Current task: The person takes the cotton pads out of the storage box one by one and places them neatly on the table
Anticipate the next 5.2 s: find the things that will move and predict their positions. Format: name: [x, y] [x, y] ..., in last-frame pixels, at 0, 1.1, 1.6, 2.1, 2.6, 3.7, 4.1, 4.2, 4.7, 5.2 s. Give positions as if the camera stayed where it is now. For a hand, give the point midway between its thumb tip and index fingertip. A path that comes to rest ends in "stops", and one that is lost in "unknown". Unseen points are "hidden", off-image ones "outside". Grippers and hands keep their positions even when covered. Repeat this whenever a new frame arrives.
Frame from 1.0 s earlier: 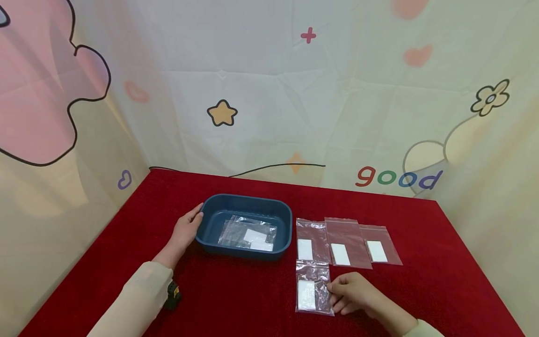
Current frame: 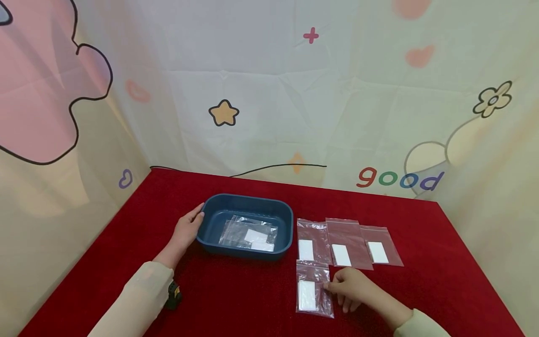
right hand: [329, 284] [314, 218] [304, 199] [290, 190] [280, 188] [258, 197] [254, 200] [253, 201] [250, 208] [250, 211]

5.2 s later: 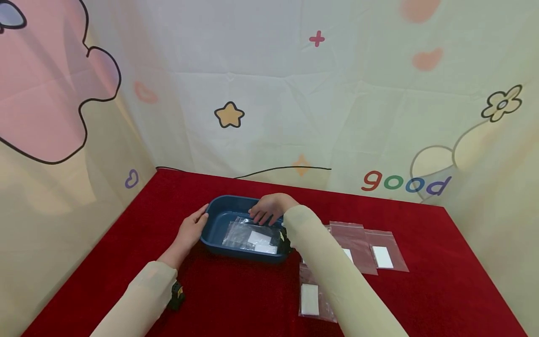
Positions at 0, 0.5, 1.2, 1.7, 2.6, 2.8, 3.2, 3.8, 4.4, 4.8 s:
large clear zip bag with cotton pad: [252, 236] [252, 236] [252, 235] [250, 232] [247, 221] [249, 220] [251, 219] [261, 217] [271, 218] [278, 217]
right hand: [254, 212] [253, 217] [255, 222] [254, 219] [253, 205] [254, 204] [256, 203] [269, 202] [281, 205] [288, 202]

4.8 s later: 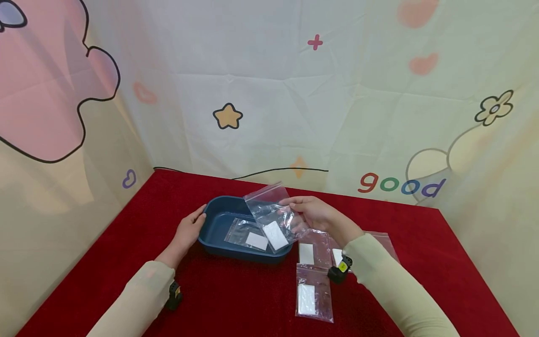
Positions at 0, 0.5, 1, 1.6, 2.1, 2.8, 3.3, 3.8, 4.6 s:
large clear zip bag with cotton pad: [275, 217] [287, 220] [300, 235] [317, 255] [329, 270] [345, 287] [350, 295] [355, 303] [355, 304]
right hand: [285, 203] [296, 205] [307, 221] [321, 241] [334, 255] [351, 273] unknown

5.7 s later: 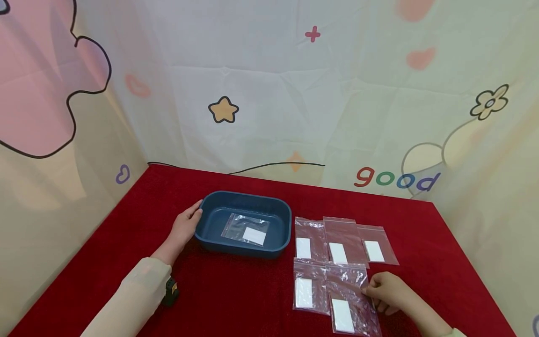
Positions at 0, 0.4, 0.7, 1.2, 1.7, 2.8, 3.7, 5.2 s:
right hand: [363, 285] [363, 285] [364, 282] [368, 267] [356, 241] [305, 198] [268, 193] [248, 211]

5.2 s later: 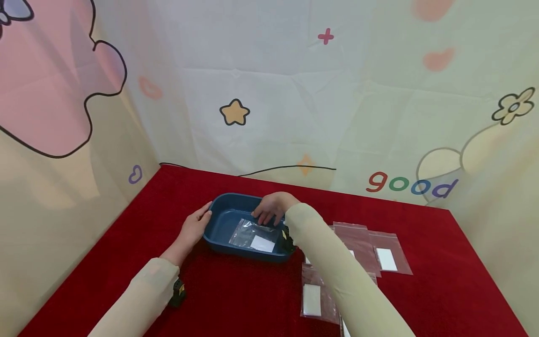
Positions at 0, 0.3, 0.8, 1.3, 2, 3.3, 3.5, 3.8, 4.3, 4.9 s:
small clear zip bag with cotton pad: [253, 236] [252, 237] [252, 238] [252, 240] [249, 236] [252, 218] [253, 218] [253, 224] [259, 234] [284, 254]
right hand: [257, 214] [258, 221] [257, 223] [256, 227] [251, 228] [257, 207] [259, 207] [260, 211] [268, 222] [289, 242]

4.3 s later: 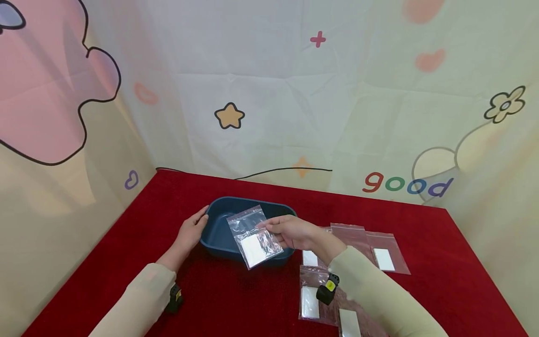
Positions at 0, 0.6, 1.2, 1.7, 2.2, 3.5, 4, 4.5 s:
small clear zip bag with cotton pad: [255, 237] [280, 256] [312, 269] [343, 272] [373, 274] hidden hidden hidden
right hand: [264, 224] [285, 244] [316, 256] [344, 258] [370, 261] unknown

